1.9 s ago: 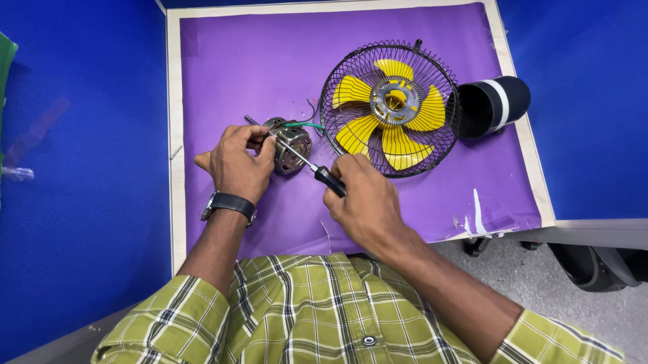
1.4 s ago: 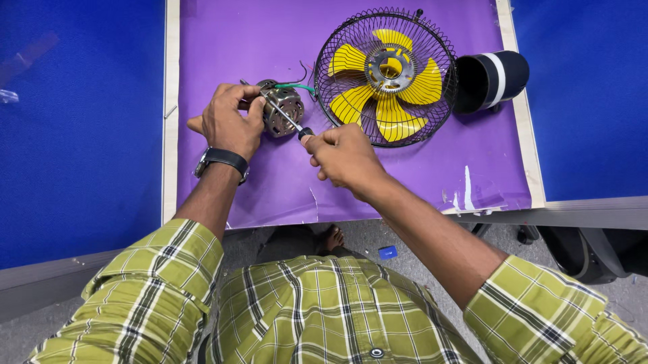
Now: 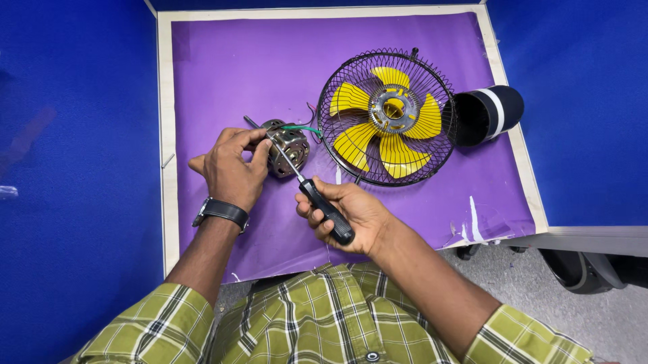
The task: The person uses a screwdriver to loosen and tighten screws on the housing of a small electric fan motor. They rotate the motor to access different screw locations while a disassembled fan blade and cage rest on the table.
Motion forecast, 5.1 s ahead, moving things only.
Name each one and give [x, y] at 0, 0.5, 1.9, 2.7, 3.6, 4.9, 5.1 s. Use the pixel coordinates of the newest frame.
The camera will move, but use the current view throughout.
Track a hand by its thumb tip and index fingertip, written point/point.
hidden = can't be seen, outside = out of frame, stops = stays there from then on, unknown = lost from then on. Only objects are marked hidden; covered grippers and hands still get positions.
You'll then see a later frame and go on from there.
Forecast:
black-handled screwdriver: [307, 187] [315, 168] [311, 173] [313, 174] [326, 166] stops
left hand: [268, 143]/[265, 136] [272, 146]/[268, 138] [269, 145]/[263, 124] [265, 145]/[265, 127] [280, 142]/[284, 124] stops
right hand: [315, 178]/[303, 197] [315, 181]/[327, 177] [307, 185]/[326, 181] [313, 158]/[305, 184] [327, 176]/[336, 171] [325, 178]/[344, 183] [320, 174]/[339, 185]

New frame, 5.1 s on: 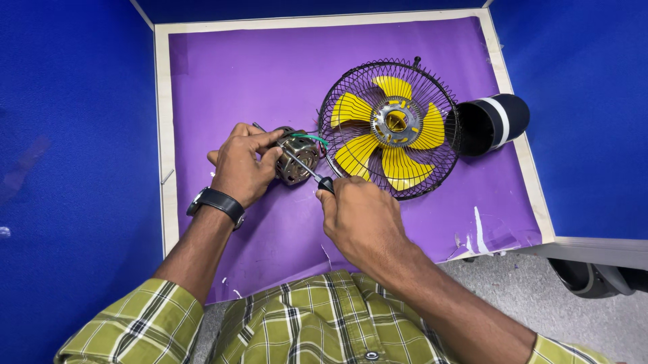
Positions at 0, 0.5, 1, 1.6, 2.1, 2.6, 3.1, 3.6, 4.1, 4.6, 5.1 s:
black-handled screwdriver: [323, 183] [318, 191] [334, 186] [319, 198] [325, 200] [330, 192] [325, 206] [325, 203] [317, 215] [318, 214] [325, 201]
left hand: [280, 154]/[283, 137] [274, 152]/[278, 136] [281, 159]/[280, 141] [276, 166]/[276, 150] [275, 168]/[273, 154] [276, 167]/[273, 155] [275, 173]/[273, 162] [276, 175]/[272, 152] [268, 182]/[268, 165] [269, 182]/[267, 160] [279, 186]/[247, 155]
right hand: [319, 192]/[338, 202] [320, 179]/[311, 204] [338, 201]/[351, 190] [316, 202]/[319, 224] [326, 201]/[334, 207] [331, 199]/[339, 195] [335, 195]/[325, 218] [328, 220]/[342, 208] [315, 211]/[319, 231] [308, 231]/[322, 212] [325, 212]/[335, 206]

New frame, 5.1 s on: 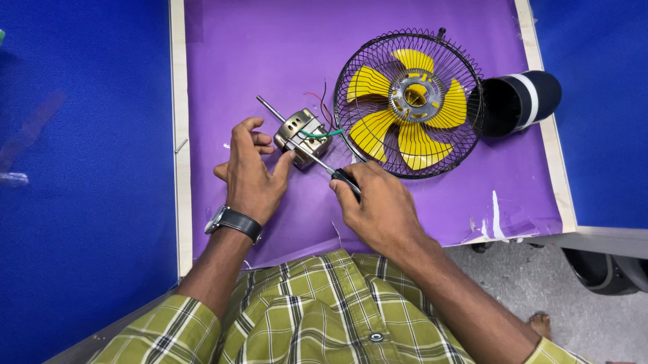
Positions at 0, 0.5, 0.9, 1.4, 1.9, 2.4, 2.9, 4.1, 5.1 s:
black-handled screwdriver: [337, 175] [346, 193] [342, 188] [339, 187] [340, 184] [341, 182] [341, 183] [343, 183] [345, 179]
left hand: [291, 158]/[258, 124] [286, 156]/[281, 137] [288, 154]/[283, 133] [288, 152]/[280, 135] [289, 152]/[278, 133] [287, 150]/[278, 134] [291, 151]/[278, 134] [293, 149]/[282, 136] [293, 143]/[288, 132]
right hand: [337, 187]/[348, 181] [346, 204]/[356, 198] [338, 197]/[350, 193] [336, 197]/[347, 192] [337, 194]/[348, 188] [339, 194]/[349, 180] [338, 194]/[347, 183] [340, 195]/[350, 178] [339, 195]/[358, 185]

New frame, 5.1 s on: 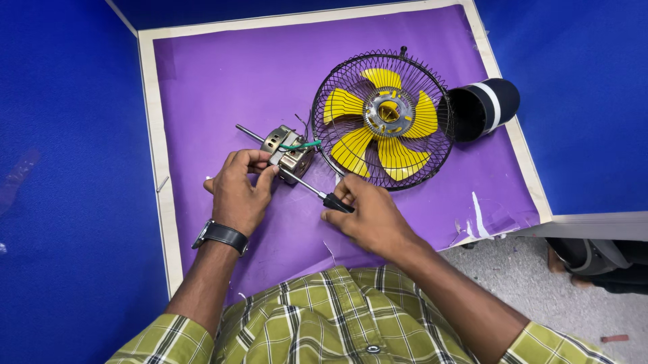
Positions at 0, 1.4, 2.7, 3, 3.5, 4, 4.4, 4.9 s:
small metal fan motor: [288, 154] [289, 152] [279, 152] [280, 156] [270, 165] [265, 167] [271, 160] [277, 161]
black-handled screwdriver: [328, 200] [326, 206] [360, 152] [330, 159] [316, 153] [296, 159] [301, 154] [307, 162]
left hand: [274, 170]/[267, 160] [278, 170]/[269, 162] [271, 162]/[259, 157] [273, 175]/[260, 162] [260, 191]/[247, 180] [256, 194]/[241, 184] [269, 194]/[260, 180] [271, 182]/[257, 164]
right hand: [324, 217]/[342, 204] [323, 202]/[323, 222] [341, 165]/[352, 180] [311, 172]/[325, 182] [292, 171]/[310, 164] [268, 183]/[293, 165] [274, 187]/[299, 150] [300, 183]/[313, 159]

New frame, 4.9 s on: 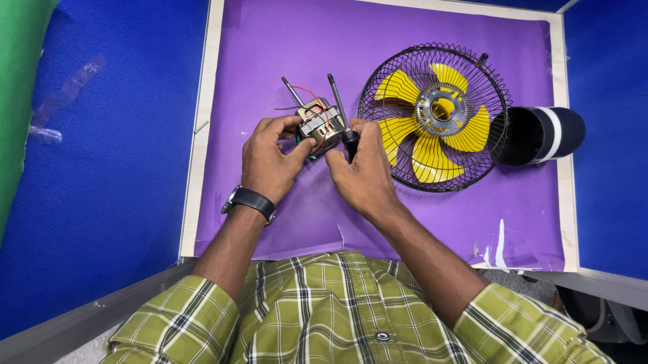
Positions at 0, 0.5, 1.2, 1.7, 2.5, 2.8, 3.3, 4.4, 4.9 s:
small metal fan motor: [319, 124] [321, 122] [323, 120] [323, 121] [328, 118] [334, 110] stops
black-handled screwdriver: [348, 133] [356, 182] [352, 185] [351, 182] [345, 180] [354, 170] [363, 169] [359, 167] [357, 170]
left hand: [307, 144]/[298, 123] [303, 134]/[297, 122] [304, 132]/[301, 119] [304, 133]/[302, 121] [308, 128]/[305, 113] [314, 125]/[314, 107] stops
right hand: [336, 152]/[354, 132] [352, 195]/[360, 186] [349, 195]/[359, 194] [347, 194]/[356, 188] [336, 188]/[338, 198] [359, 168]/[350, 191] [365, 177]/[375, 190] [359, 175]/[366, 182] [356, 178]/[359, 183]

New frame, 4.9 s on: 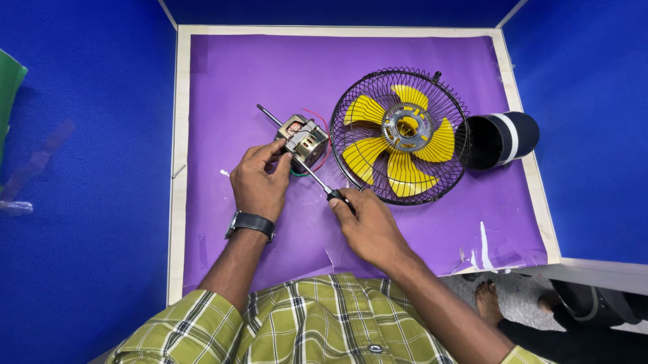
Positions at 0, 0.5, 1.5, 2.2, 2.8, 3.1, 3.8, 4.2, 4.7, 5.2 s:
black-handled screwdriver: [333, 195] [333, 194] [330, 186] [322, 175] [324, 177] [326, 179] [338, 195] [330, 193] stops
left hand: [287, 156]/[282, 140] [292, 154]/[284, 138] [307, 167]/[294, 194] [317, 163]/[322, 168] [326, 161]/[322, 173] [287, 144]/[281, 150] [281, 148]/[279, 136] [283, 149]/[280, 137] [287, 150]/[282, 134] [287, 147]/[285, 136]
right hand: [333, 204]/[337, 207] [333, 202]/[336, 207] [332, 193]/[346, 197] [334, 200]/[351, 185] [331, 196]/[338, 176] [336, 203]/[336, 179] [348, 218]/[350, 194] [338, 216]/[341, 193] [338, 219]/[342, 196] [336, 219]/[342, 199]

